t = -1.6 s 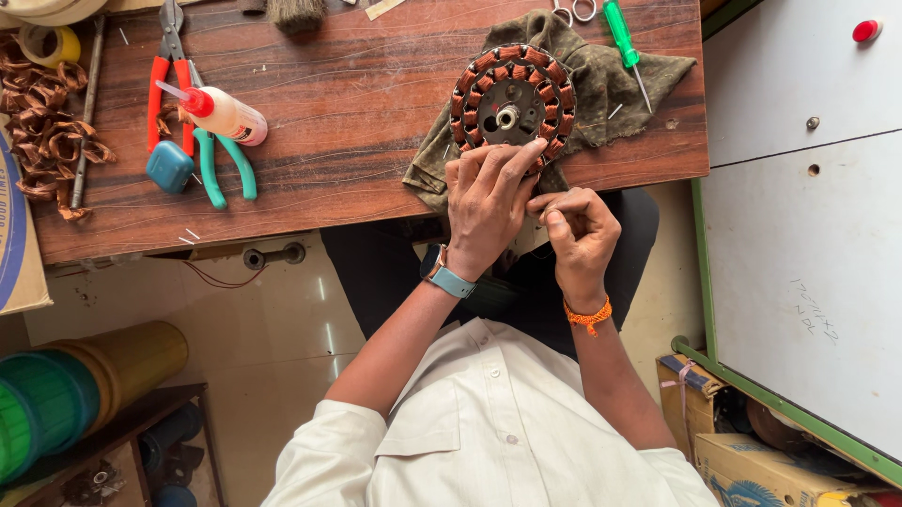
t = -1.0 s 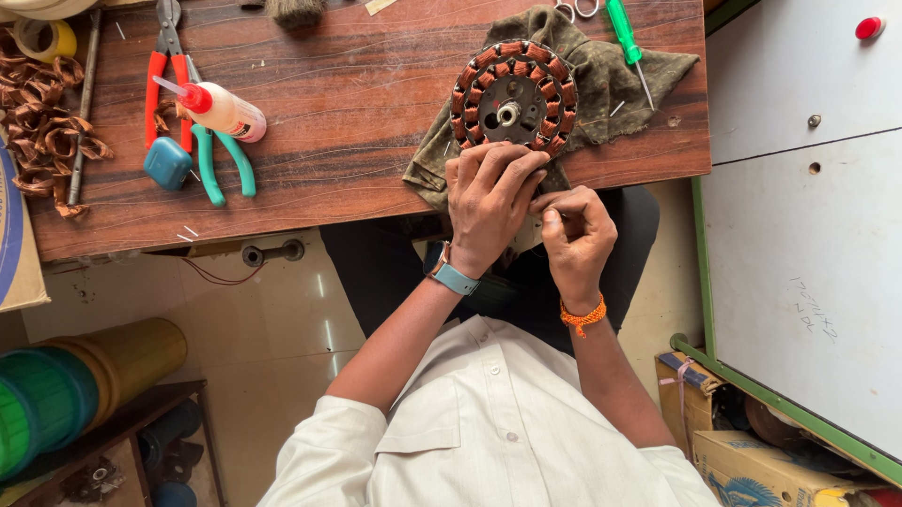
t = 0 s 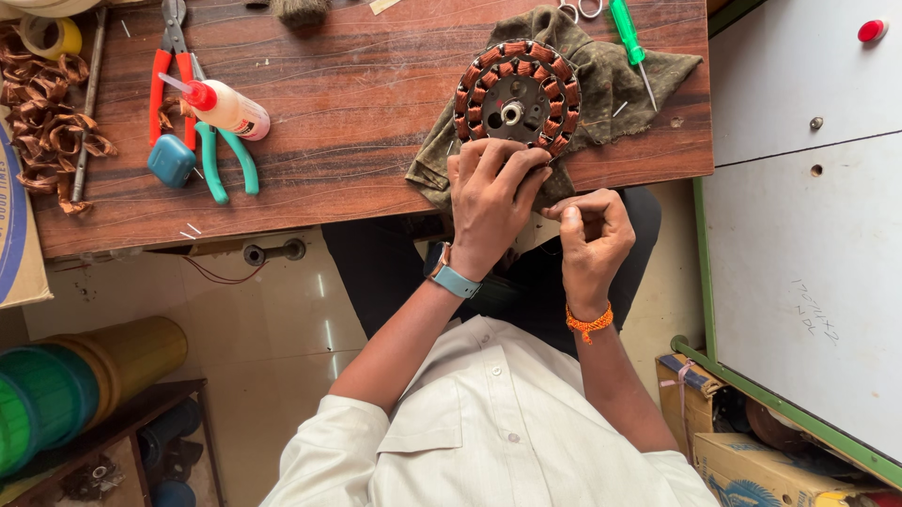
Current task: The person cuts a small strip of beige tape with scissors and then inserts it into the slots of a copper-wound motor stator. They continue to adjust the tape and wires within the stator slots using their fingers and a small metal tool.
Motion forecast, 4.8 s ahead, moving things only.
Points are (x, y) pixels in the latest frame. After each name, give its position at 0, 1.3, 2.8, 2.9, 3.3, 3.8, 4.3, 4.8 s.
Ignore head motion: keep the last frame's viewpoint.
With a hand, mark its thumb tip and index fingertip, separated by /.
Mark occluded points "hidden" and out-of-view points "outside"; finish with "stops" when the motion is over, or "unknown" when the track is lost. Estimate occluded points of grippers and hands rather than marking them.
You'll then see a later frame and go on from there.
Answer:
thin copper lead wire: (545, 206) (567, 172) stops
left hand: (547, 170)/(543, 155) (556, 172)/(561, 133) (569, 170)/(564, 143) (568, 169)/(563, 143) (569, 169)/(562, 139) (567, 169)/(559, 140) (563, 168)/(553, 138) (562, 168)/(553, 150)
right hand: (569, 206)/(569, 208) (573, 179)/(577, 174) (581, 182)/(589, 181) (581, 182)/(589, 180) (578, 180)/(585, 177) (581, 178)/(585, 174) (581, 180)/(586, 180) (576, 179)/(579, 175)

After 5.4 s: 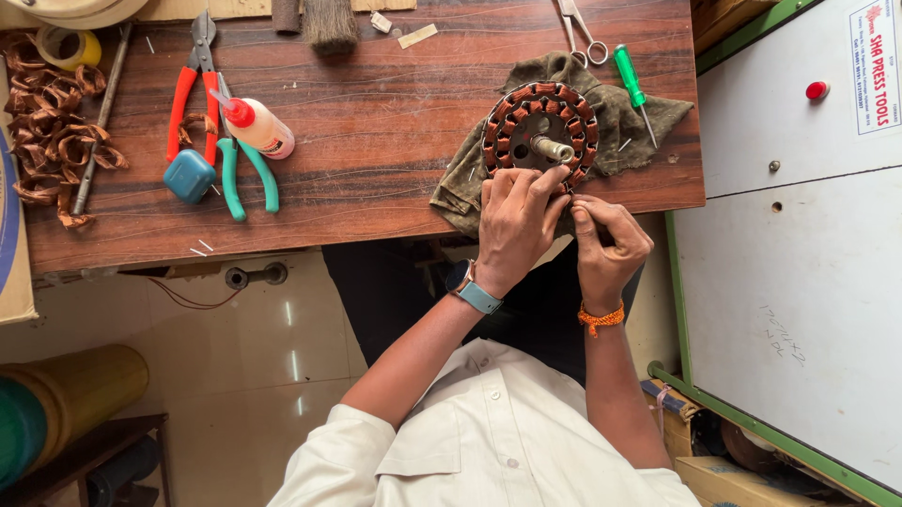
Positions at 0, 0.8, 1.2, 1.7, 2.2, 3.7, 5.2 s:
left hand: (566, 197)/(561, 162) (567, 198)/(564, 161) (569, 196)/(564, 157) (565, 193)/(572, 178) (564, 191)/(570, 180) (554, 196)/(550, 190) (547, 191)/(547, 187)
right hand: (579, 206)/(581, 202) (581, 204)/(581, 198) (579, 200)/(582, 196) (574, 198)/(578, 194) (569, 200)/(572, 197) (625, 240)/(683, 189) (666, 255)/(665, 233)

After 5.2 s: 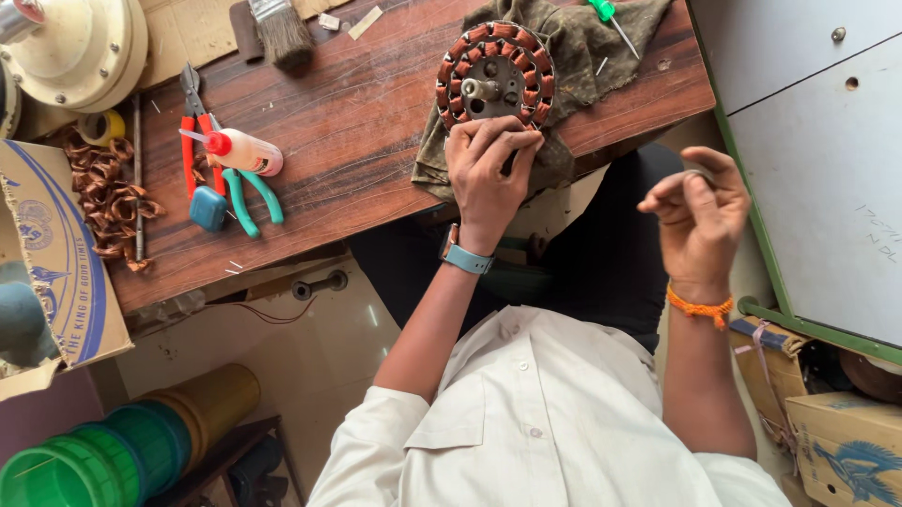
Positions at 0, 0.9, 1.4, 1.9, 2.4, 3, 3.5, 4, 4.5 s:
left hand: (539, 140)/(535, 135) (536, 149)/(536, 144) (535, 153)/(543, 140) (538, 151)/(544, 140) (540, 150)/(546, 139) (543, 161)/(550, 140) (539, 155)/(546, 140) stops
right hand: (692, 175)/(688, 150) (575, 173)/(582, 156) (547, 163)/(559, 141) (560, 150)/(565, 148) (603, 158)/(575, 174) (565, 163)/(562, 149) (561, 151)/(568, 140) (556, 154)/(568, 135) (557, 142)/(562, 136)

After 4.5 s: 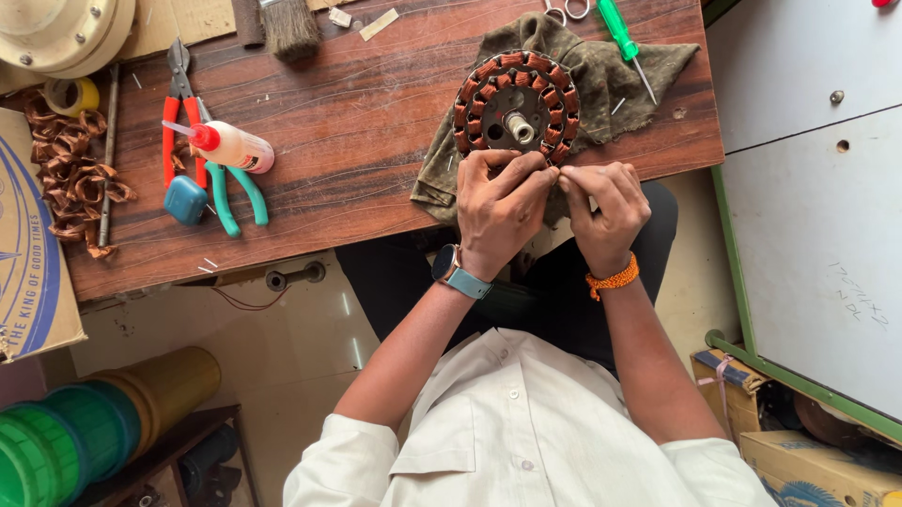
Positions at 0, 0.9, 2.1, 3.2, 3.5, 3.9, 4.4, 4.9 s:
thin copper lead wire: (560, 170) (561, 181) (567, 180) (572, 184) (563, 176) (565, 180) (568, 175) (573, 187)
right hand: (561, 171)/(568, 166) (627, 219)/(605, 204) (633, 192)/(607, 190) (607, 184)/(632, 162) (564, 181)/(573, 172) (598, 177)/(573, 206) (600, 176)/(610, 169) (590, 193)/(590, 192)

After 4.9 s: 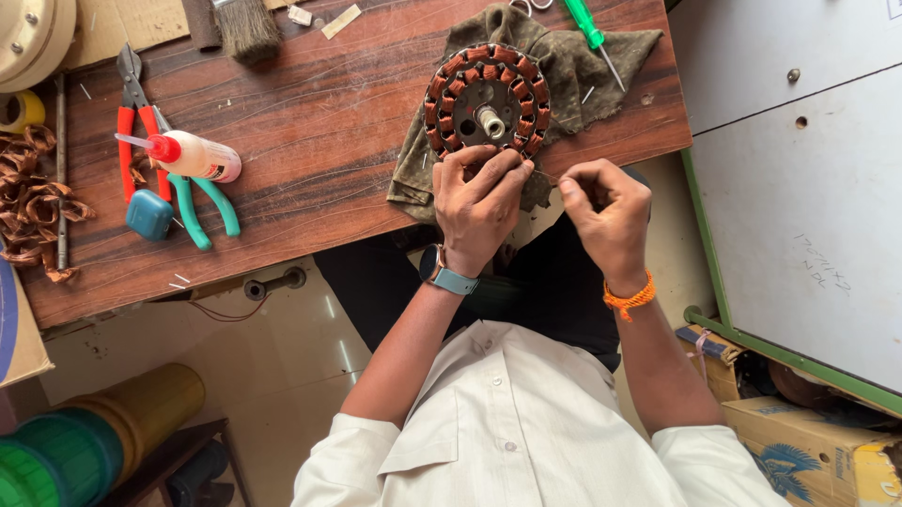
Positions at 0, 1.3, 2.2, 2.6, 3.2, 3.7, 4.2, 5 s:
thin copper lead wire: (548, 177) (575, 192) (584, 183) (592, 183) (584, 174) (583, 179) hidden hidden
left hand: (518, 176)/(529, 163) (562, 198)/(571, 183) (576, 189)/(577, 179) (576, 189)/(577, 179) (575, 189)/(576, 176) (579, 180)/(579, 167) (551, 168)/(547, 149) (537, 188)/(544, 178)
right hand: (566, 182)/(566, 181) (578, 193)/(576, 195) (593, 190)/(586, 188) (606, 189)/(613, 191) (589, 173)/(597, 172) (583, 191)/(589, 184) (480, 337)/(450, 337) (473, 195)/(469, 183)

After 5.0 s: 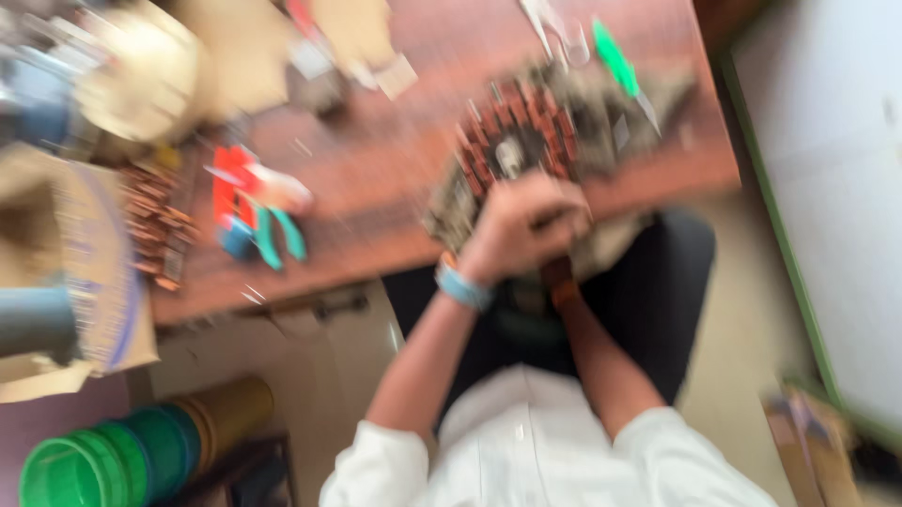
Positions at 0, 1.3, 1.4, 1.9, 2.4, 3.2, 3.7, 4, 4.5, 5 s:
black smartphone: hidden hidden hidden hidden (477, 317) (493, 307) hidden hidden hidden hidden
thin copper lead wire: hidden hidden hidden hidden hidden hidden hidden hidden (581, 202) (621, 213)
left hand: (575, 224)/(581, 213) (561, 222)/(561, 207) (568, 226)/(569, 209) (520, 290)/(516, 273) (466, 351)/(442, 250) (432, 338)/(473, 228) (440, 427)/(485, 284) (564, 239)/(617, 203) (554, 231)/(546, 217) (611, 202)/(615, 189)
right hand: (526, 232)/(522, 220) (537, 195)/(544, 189) (531, 198)/(537, 191) (512, 281)/(516, 268) (539, 327)/(540, 314) (571, 340)/(545, 308) (682, 487)/(695, 488) outside (729, 249)/(706, 246) (660, 217)/(676, 197)

